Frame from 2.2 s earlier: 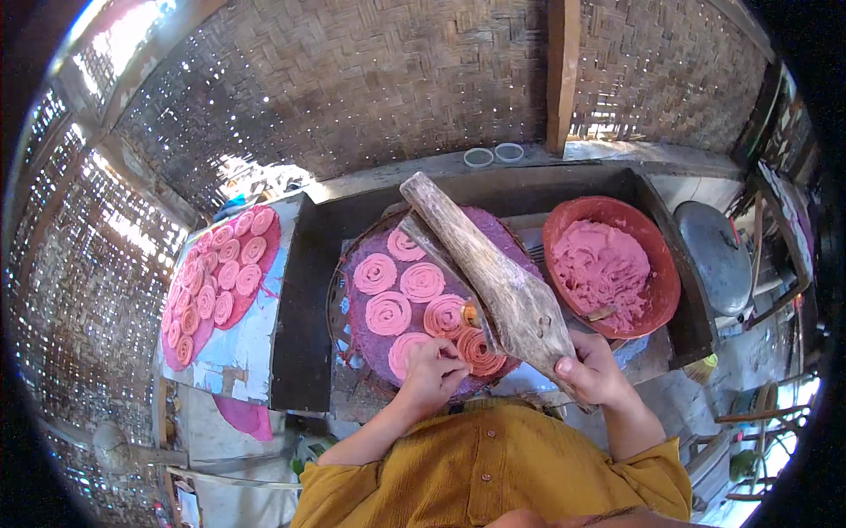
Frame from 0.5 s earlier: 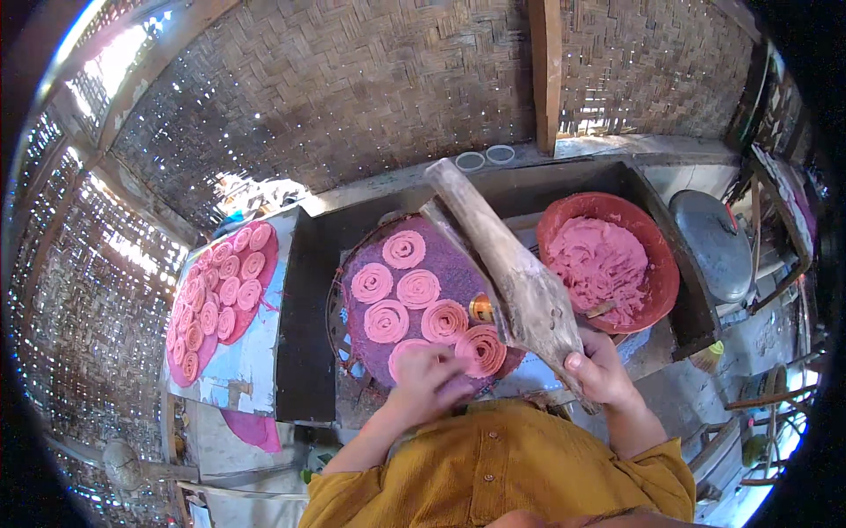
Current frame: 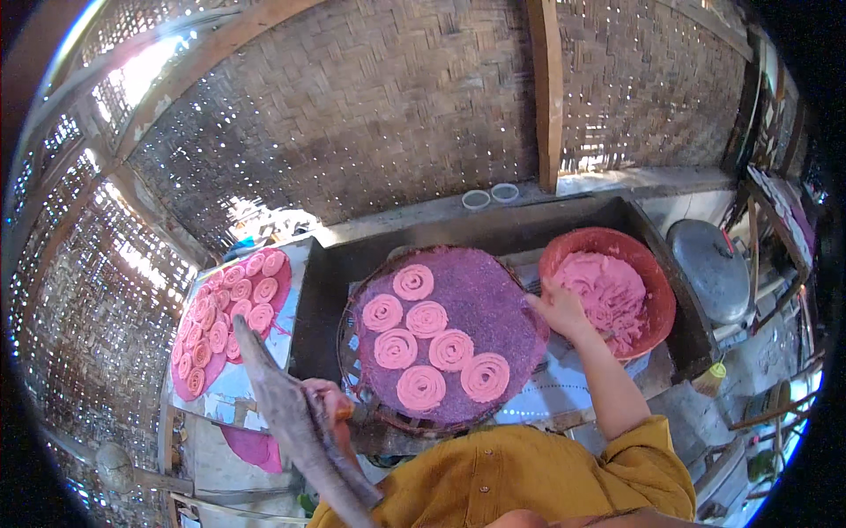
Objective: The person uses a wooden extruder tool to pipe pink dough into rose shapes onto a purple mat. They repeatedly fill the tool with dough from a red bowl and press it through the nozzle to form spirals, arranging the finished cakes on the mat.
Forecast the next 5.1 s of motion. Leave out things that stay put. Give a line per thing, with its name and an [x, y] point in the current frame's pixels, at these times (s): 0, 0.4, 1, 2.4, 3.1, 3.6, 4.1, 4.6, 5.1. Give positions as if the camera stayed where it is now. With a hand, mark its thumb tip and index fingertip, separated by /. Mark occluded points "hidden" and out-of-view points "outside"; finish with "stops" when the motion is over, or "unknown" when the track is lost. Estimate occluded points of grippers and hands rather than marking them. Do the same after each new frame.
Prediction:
wooden press handle with white plunger: [296, 429] [277, 428] [291, 425] [579, 372] [649, 307] [458, 337] [451, 391] stops
wooden press handle with brass barrel: [330, 429] [309, 430] [326, 430] [512, 375] [436, 336] [336, 347] [345, 376] [345, 376] [348, 371]
round woven tray with purple mat: [447, 337] [449, 337] [449, 325] [452, 315] stops
left hand: [325, 404]/[319, 387] [284, 416]/[305, 393] [341, 398]/[326, 387] [481, 398]/[477, 377] [436, 325]/[449, 312] [378, 362]/[371, 343] [386, 399]/[383, 387] stops
right hand: [532, 301]/[544, 290] [539, 328]/[533, 332] [543, 347]/[546, 328] [541, 428]/[533, 378] [746, 301]/[760, 274] [546, 340]/[555, 310] [511, 418]/[518, 395] [493, 462]/[490, 420] [490, 418]/[487, 405]

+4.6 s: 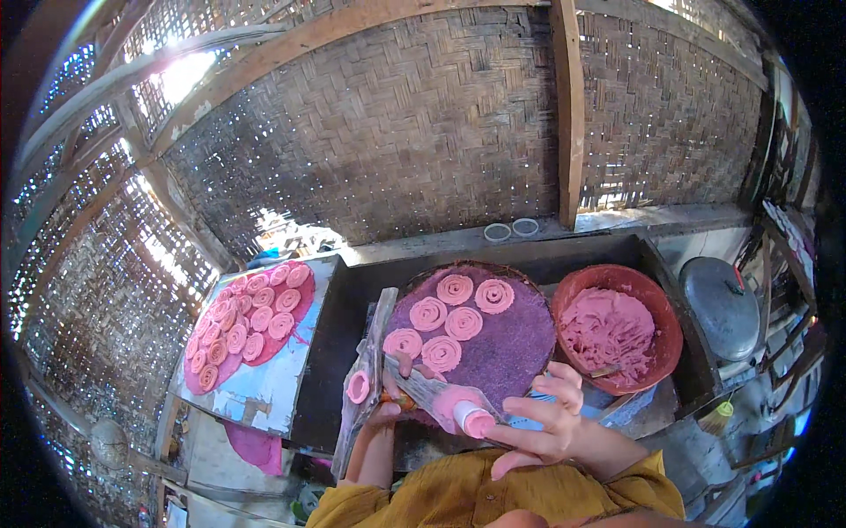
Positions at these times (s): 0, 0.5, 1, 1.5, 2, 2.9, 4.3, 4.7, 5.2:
wooden press handle with white plunger: [459, 408] [462, 403] [467, 397] [453, 397] [470, 387] [494, 384] [558, 407] [537, 398] [549, 398]
wooden press handle with brass barrel: [361, 384] [365, 379] [374, 369] [357, 361] [370, 358] [399, 322] [566, 346] [525, 334] [568, 344]
wooden-handled spatula: [604, 371] [604, 371] [604, 371] [600, 370] [668, 360] [625, 381] [652, 333] [676, 337] [652, 324]
left hand: [397, 413]/[395, 399] [400, 410]/[400, 394] [412, 405]/[411, 386] [371, 381]/[385, 365] [376, 391]/[395, 356] [402, 363]/[421, 338] [574, 364]/[572, 331] [550, 335]/[556, 316] [574, 356]/[573, 328]
right hand: [492, 474]/[493, 432] [493, 433]/[491, 419] [508, 418]/[497, 409] [580, 336]/[593, 338] [655, 367]/[660, 365] [623, 383]/[629, 384] [639, 349]/[635, 331] [699, 346]/[711, 319] [616, 349]/[621, 338]

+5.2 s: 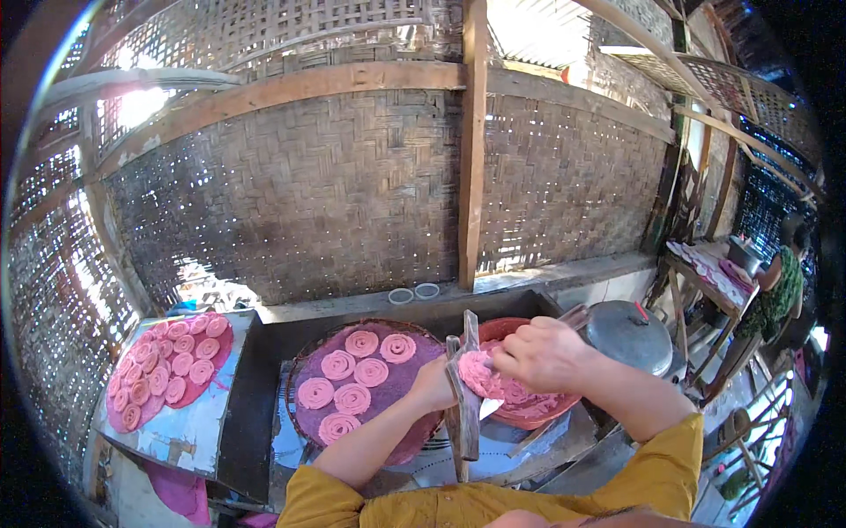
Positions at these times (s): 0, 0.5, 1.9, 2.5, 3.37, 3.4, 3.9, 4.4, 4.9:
wooden press handle with white plunger: [459, 429] [479, 406] [479, 408] [490, 383] [488, 388] [487, 388] [479, 379] [447, 410] [462, 435]
wooden press handle with brass barrel: [469, 380] [488, 340] [480, 350] [472, 326] [484, 331] [482, 331] [422, 316] [397, 370] [462, 401]
wooden-handled spatula: [531, 341] [575, 324] [549, 338] [548, 347] [538, 348] [538, 350] hidden hidden hidden
left hand: [475, 389]/[473, 367] [512, 350]/[520, 347] [502, 355]/[505, 347] [483, 334]/[485, 319] [483, 341]/[482, 331] [480, 342]/[478, 333] [452, 336]/[448, 310] [405, 373]/[415, 348] [474, 412]/[478, 382]
right hand: [507, 370]/[510, 360] [585, 333]/[592, 314] [571, 337]/[571, 333] [553, 359]/[559, 352] [534, 353]/[545, 345] [532, 356]/[544, 348] [543, 362]/[540, 366] [533, 362]/[523, 367] [479, 412]/[481, 401]

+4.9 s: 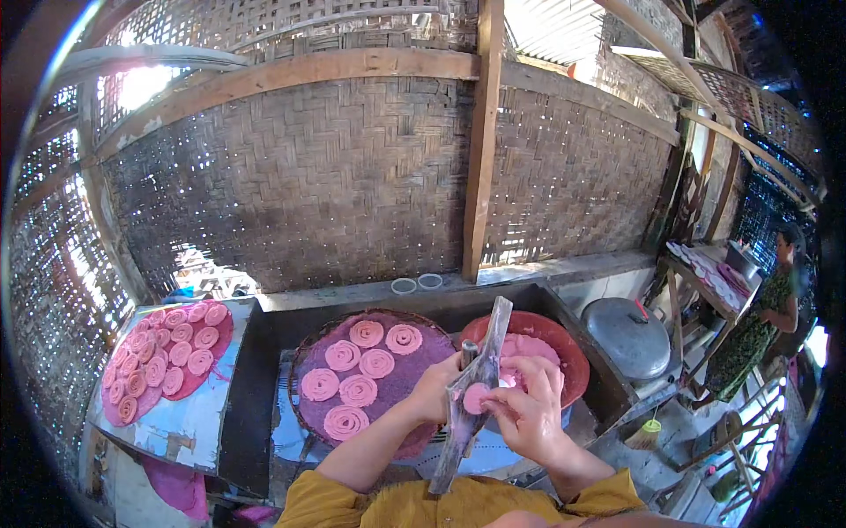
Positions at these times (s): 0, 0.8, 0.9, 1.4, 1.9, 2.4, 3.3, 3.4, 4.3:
wooden press handle with white plunger: [472, 429] [473, 421] [468, 418] [467, 428] [457, 421] [456, 414] [505, 369] [481, 370] [464, 362]
wooden press handle with brass barrel: [472, 395] [466, 393] [448, 381] [462, 396] [428, 388] [371, 348] [424, 387] [428, 390] [401, 396]
left hand: [484, 406]/[487, 375] [479, 401]/[480, 369] [464, 392]/[465, 360] [476, 409]/[478, 377] [424, 359]/[441, 360] [406, 383]/[408, 341] [431, 411]/[437, 377] [435, 413]/[440, 384] [370, 397]/[394, 308]
right hand: [493, 406]/[495, 395] [522, 394]/[531, 385] [534, 388]/[547, 384] [480, 410]/[486, 396] [513, 389]/[516, 383] [483, 390]/[428, 406] [484, 429]/[521, 351] [471, 445]/[489, 379] [492, 439]/[440, 417]

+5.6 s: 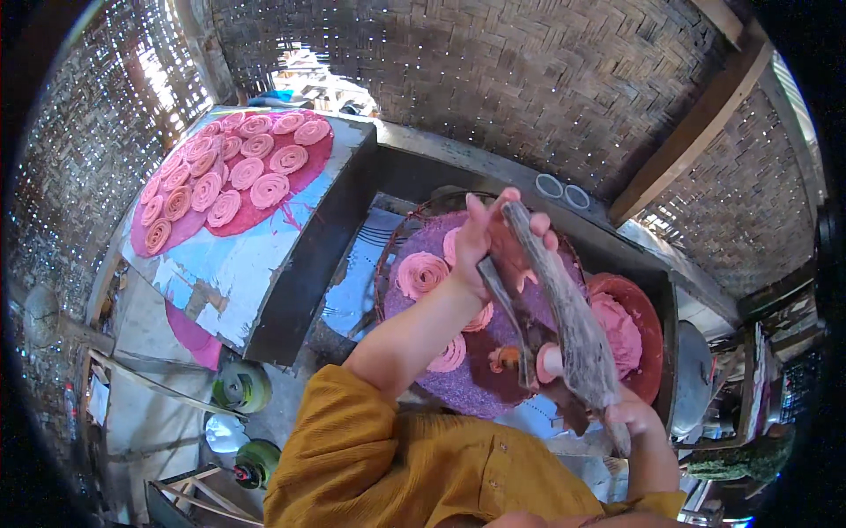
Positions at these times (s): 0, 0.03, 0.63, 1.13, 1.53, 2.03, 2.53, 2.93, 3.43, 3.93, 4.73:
wooden press handle with white plunger: [578, 330] [580, 336] [591, 347] [600, 365] [563, 353] [596, 387] [607, 390] [593, 380] [617, 381] [626, 386] [621, 378]
wooden press handle with brass barrel: [531, 350] [533, 353] [548, 356] [557, 374] [521, 363] [547, 410] [562, 400] [556, 381] [585, 374] [595, 379] [589, 370]
left hand: [473, 201]/[515, 198] [470, 202]/[514, 199] [452, 214]/[512, 207] [460, 233]/[512, 226] [415, 204]/[475, 203] [481, 228]/[575, 235] [531, 350]/[532, 342] [520, 365]/[515, 365] [515, 375]/[512, 361] [495, 362]/[518, 334] [480, 360]/[501, 330]
right hand: [614, 423]/[577, 368] [616, 426]/[580, 367] [619, 454]/[597, 409] [620, 470]/[611, 426] [586, 459]/[578, 415] [609, 496]/[577, 449] [615, 488]/[583, 442] [596, 474]/[577, 430] [610, 463]/[589, 430] [617, 469]/[596, 432] [615, 460]/[591, 424]

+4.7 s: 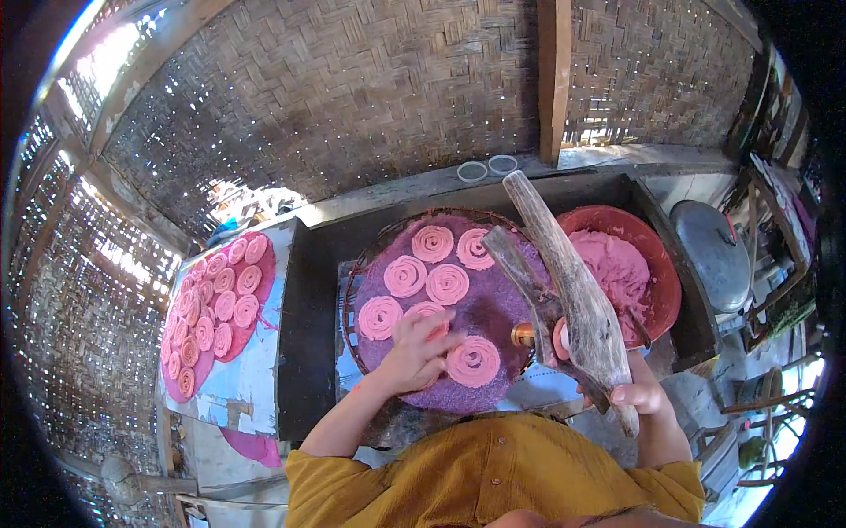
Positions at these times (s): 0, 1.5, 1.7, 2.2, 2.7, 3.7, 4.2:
wooden press handle with white plunger: [584, 314] [514, 261] [509, 268] [520, 273] [503, 275] [564, 256] [580, 259]
wooden press handle with brass barrel: [545, 325] [499, 293] [488, 298] [496, 299] [483, 303] [537, 270] [550, 269]
left hand: [452, 362]/[459, 328] [387, 198]/[403, 167] [379, 196]/[396, 162] [387, 198]/[403, 161] [365, 197]/[384, 164] [500, 271]/[503, 281] [461, 307]/[463, 298]
right hand: [616, 398]/[584, 371] [578, 301]/[573, 306] [576, 314]/[572, 315] [592, 326]/[595, 327] [577, 330]/[583, 330] [592, 321]/[588, 319] [605, 326]/[598, 325]

